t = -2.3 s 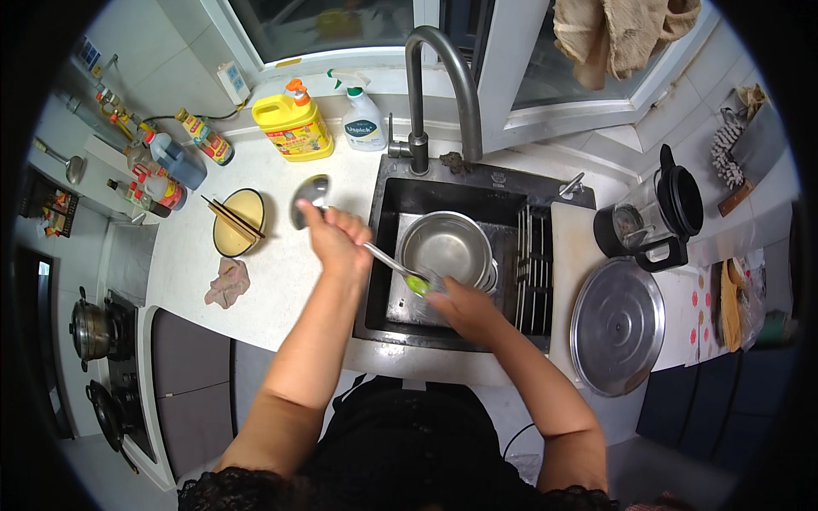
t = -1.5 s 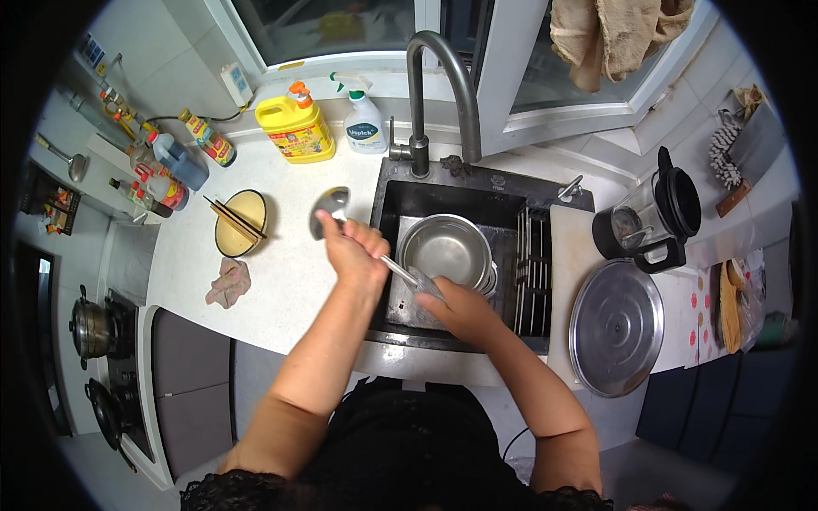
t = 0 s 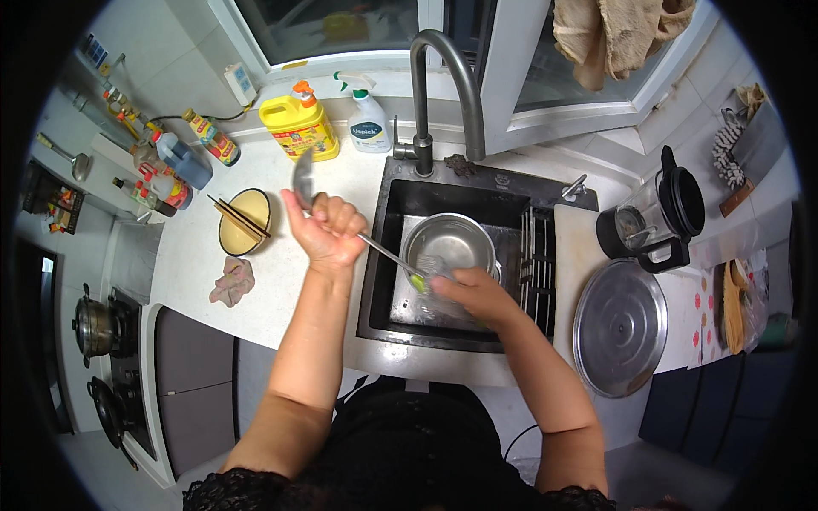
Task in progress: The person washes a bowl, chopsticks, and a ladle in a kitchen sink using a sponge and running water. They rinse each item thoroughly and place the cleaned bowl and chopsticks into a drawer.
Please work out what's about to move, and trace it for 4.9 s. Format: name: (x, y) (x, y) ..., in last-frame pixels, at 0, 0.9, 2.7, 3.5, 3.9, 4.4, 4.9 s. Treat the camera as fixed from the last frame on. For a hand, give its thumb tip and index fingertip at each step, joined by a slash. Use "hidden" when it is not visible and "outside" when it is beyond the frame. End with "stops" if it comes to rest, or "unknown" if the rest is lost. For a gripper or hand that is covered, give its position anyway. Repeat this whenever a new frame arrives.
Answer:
steel ladle with green handle: (359, 235) (397, 250) (447, 294) (450, 271) (437, 290) stops
grey mesh scrubbing cloth: (437, 278) (418, 272) (487, 224) (510, 235) (489, 246) (494, 265) (492, 253)
left hand: (280, 190)/(316, 223) (354, 185)/(383, 212) (412, 323)/(400, 323) (406, 314)/(395, 299) (406, 337)/(405, 325) (405, 334)/(408, 315) (409, 342)/(412, 331)
right hand: (436, 284)/(449, 302) (420, 283)/(431, 283) (492, 212)/(482, 218) (503, 235)/(513, 244) (492, 255)/(495, 232) (497, 251)/(492, 245) (492, 254)/(494, 254)

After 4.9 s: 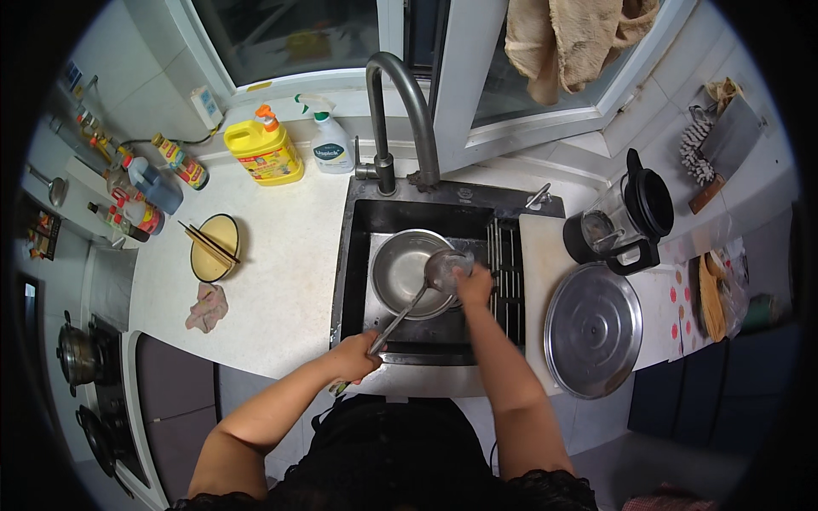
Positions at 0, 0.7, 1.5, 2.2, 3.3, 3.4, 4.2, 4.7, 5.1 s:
steel ladle with green handle: (406, 309) (402, 322) (404, 324) (404, 283) (394, 302) (393, 302) (402, 275) (401, 273) (407, 253)
grey mesh scrubbing cloth: (458, 267) (455, 275) (438, 265) (396, 296) (403, 292) (395, 282) (373, 292) (414, 291) (385, 257)
left hand: (379, 361)/(382, 350) (385, 369)/(389, 359) (385, 368)/(392, 360) (388, 345)/(388, 334) (382, 309)/(391, 316) (382, 310)/(391, 316) (372, 274)/(393, 276) (360, 265)/(381, 268) (392, 252)/(405, 250)
right hand: (457, 268)/(460, 267) (459, 271)/(461, 269) (448, 267)/(438, 261) (394, 289)/(395, 285) (405, 298)/(406, 293) (396, 293)/(398, 290) (386, 299)/(374, 278) (419, 291)/(418, 286) (397, 268)/(395, 249)

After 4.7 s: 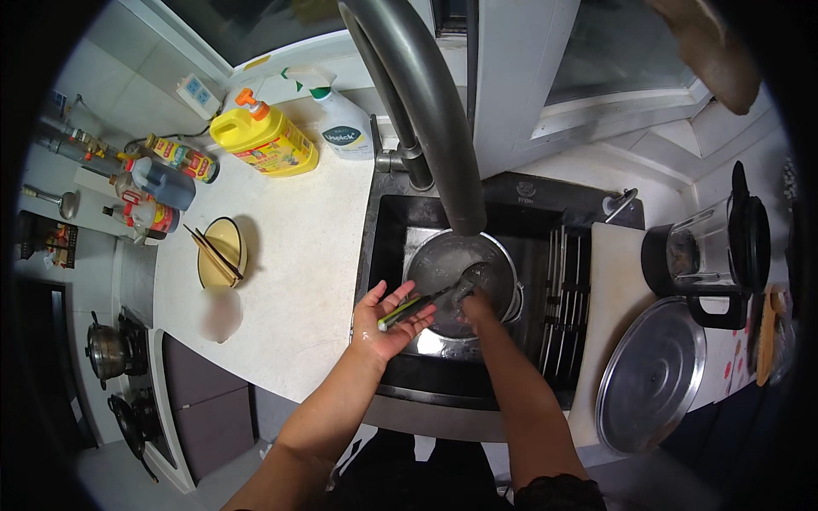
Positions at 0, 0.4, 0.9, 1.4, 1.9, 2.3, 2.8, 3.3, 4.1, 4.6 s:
steel ladle with green handle: (437, 295) (446, 271) (449, 279) (453, 286) (456, 293) (451, 293) (438, 291) (440, 292) (451, 304) (435, 300)
grey mesh scrubbing cloth: (458, 298) (410, 292) (433, 291) (456, 279) (476, 279) (504, 287) (466, 305) (473, 297) (494, 294) (455, 312)
left hand: (385, 283)/(413, 285) (426, 270)/(444, 267) (438, 272)/(460, 270) (452, 276)/(480, 272) (448, 280)/(461, 282) (444, 279)/(452, 286) (448, 291)/(469, 282) (452, 280)/(472, 283) (466, 319)/(463, 288) (448, 318)/(443, 307)
right hand: (463, 299)/(462, 291) (426, 308)/(425, 283) (433, 282)/(439, 273) (453, 287)/(464, 275) (471, 281)/(483, 273) (510, 289)/(509, 284) (463, 322)/(465, 322) (471, 305)/(476, 311) (498, 296)/(492, 285) (455, 314)/(454, 318)

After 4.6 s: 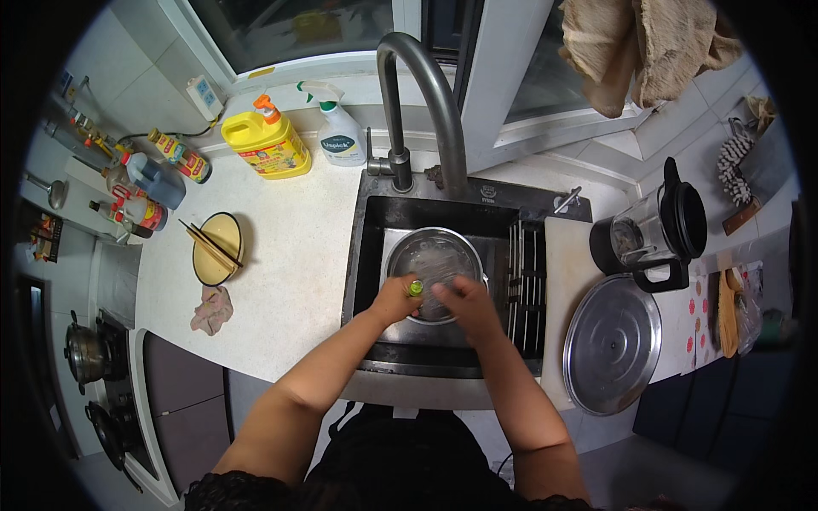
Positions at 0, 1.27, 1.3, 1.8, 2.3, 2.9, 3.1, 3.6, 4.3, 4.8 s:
steel ladle with green handle: (415, 285) (431, 292) (432, 293) (413, 301) (409, 310) (429, 294) (438, 290) (436, 293) (442, 305) (433, 295)
grey mesh scrubbing cloth: (437, 284) (474, 285) (478, 287) (425, 314) (417, 302) (443, 290) (455, 275) (468, 283) (473, 301) (477, 284)
left hand: (427, 299)/(422, 291) (431, 288)/(436, 287) (432, 289)/(436, 289) (412, 291)/(420, 297) (417, 296)/(419, 306) (425, 303)/(429, 299) (431, 315)/(434, 284) (446, 302)/(444, 294) (454, 306)/(450, 295) (444, 300)/(440, 286)
right hand: (438, 285)/(436, 290) (471, 290)/(466, 289) (474, 291)/(469, 290) (421, 296)/(418, 299) (422, 304)/(420, 309) (430, 299)/(437, 278) (449, 284)/(448, 270) (474, 256)/(457, 264) (471, 285)/(468, 278) (485, 277)/(474, 274)

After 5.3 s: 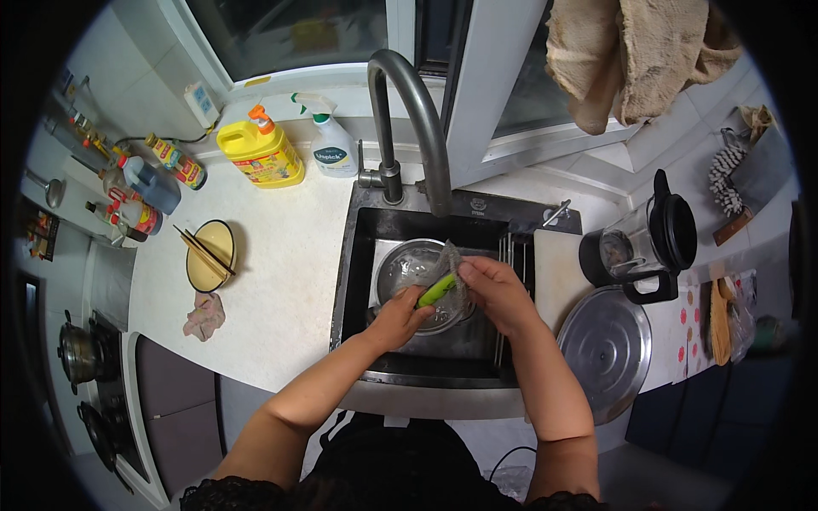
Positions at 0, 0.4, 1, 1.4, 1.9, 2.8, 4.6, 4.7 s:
steel ladle with green handle: (415, 303) (419, 305) (420, 323) (423, 328) (420, 327) (423, 321) (410, 314) (408, 315)
grey mesh scrubbing cloth: (450, 272) (473, 283) (470, 307) (471, 302) (468, 303) (465, 311) (460, 318) (451, 319)
left hand: (432, 309)/(427, 291) (433, 314)/(430, 297) (434, 329)/(433, 314) (436, 336)/(433, 323) (434, 332)/(432, 323) (441, 328)/(438, 312) (411, 340)/(417, 311) (408, 342)/(416, 315)
right hand: (463, 266)/(449, 266) (480, 272)/(470, 276) (469, 285)/(461, 291) (466, 287)/(458, 292) (470, 287)/(459, 288) (472, 297)/(460, 287) (463, 304)/(457, 304) (460, 305)/(454, 306)

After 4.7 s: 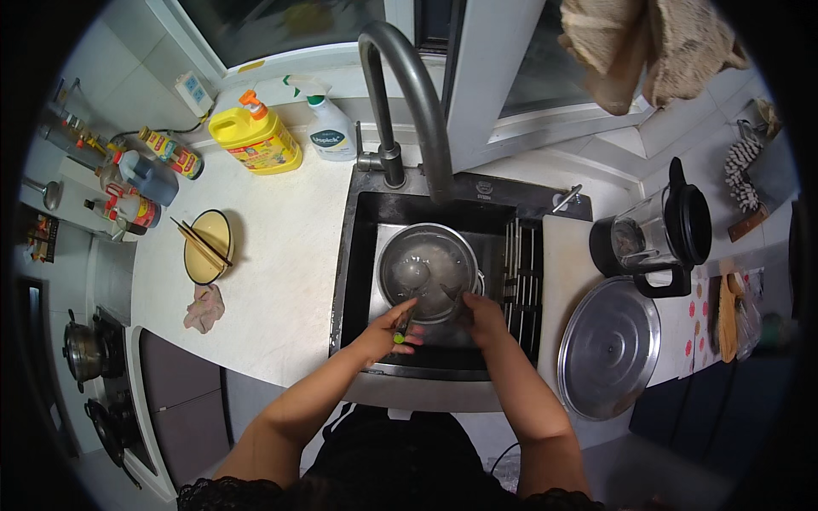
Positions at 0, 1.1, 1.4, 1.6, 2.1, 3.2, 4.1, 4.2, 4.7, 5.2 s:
steel ladle with green handle: (409, 304) (404, 287) (401, 291) (407, 293) (417, 279) (392, 295) (402, 287) stops
grey mesh scrubbing cloth: (455, 307) (376, 302) (439, 265) (439, 291) (381, 290) (418, 255) (411, 297) (434, 271) (413, 304) (429, 273)
left hand: (410, 332)/(418, 304) (360, 283)/(389, 288) (372, 298)/(392, 304) (376, 312)/(388, 310) (381, 317)/(379, 308) (361, 327)/(354, 327) (373, 327)/(377, 307) (365, 324)/(374, 303) (358, 308)/(369, 292) (357, 309)/(363, 298)
right hand: (464, 293)/(458, 293) (383, 314)/(380, 299) (441, 286)/(442, 280) (432, 294)/(436, 293) (393, 296)/(395, 286) (417, 277)/(412, 263) (411, 277)/(415, 277) (424, 269)/(429, 269) (418, 294)/(420, 283) (429, 283)/(432, 274)

